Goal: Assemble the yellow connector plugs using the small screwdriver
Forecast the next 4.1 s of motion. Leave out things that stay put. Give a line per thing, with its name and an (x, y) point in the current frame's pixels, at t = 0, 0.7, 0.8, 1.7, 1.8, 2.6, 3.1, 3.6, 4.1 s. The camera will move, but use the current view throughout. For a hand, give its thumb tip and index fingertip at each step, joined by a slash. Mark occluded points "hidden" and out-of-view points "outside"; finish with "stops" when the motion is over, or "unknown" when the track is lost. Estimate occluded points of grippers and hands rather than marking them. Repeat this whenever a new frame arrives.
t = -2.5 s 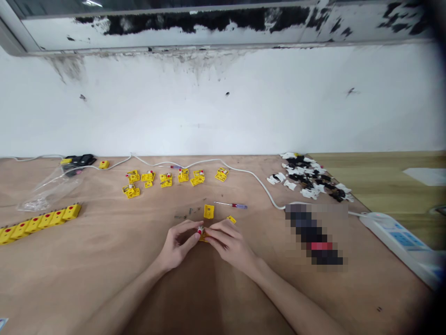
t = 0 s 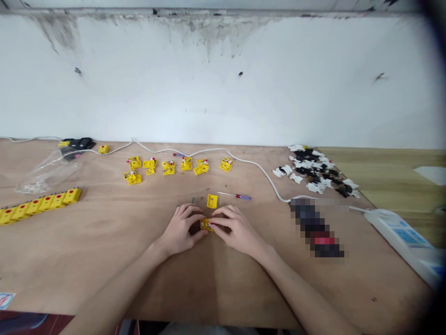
small screwdriver with blue and red handle: (238, 196) (239, 196) (239, 196) (245, 199) (245, 199) stops
left hand: (207, 232)/(209, 219) (183, 206)/(185, 207) (184, 206)/(185, 208) (192, 209)/(190, 208) (192, 209)/(190, 209) (207, 227)/(209, 215) (203, 223)/(206, 219) (209, 229)/(211, 228) (209, 233)/(210, 216)
right hand: (213, 225)/(206, 223) (244, 198)/(242, 196) (244, 199)/(242, 197) (245, 202)/(238, 195) (239, 204)/(232, 197) (215, 228)/(207, 228) (219, 221)/(214, 220) (215, 226)/(209, 222) (220, 220)/(214, 220)

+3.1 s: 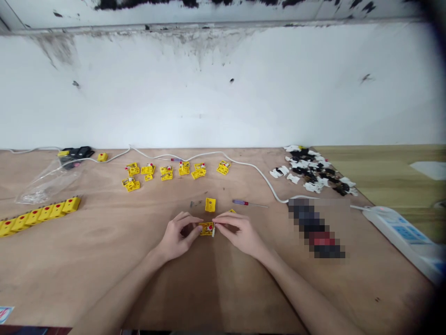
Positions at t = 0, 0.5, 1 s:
left hand: (201, 227)/(204, 223) (207, 233)/(209, 232) (208, 237)/(208, 220)

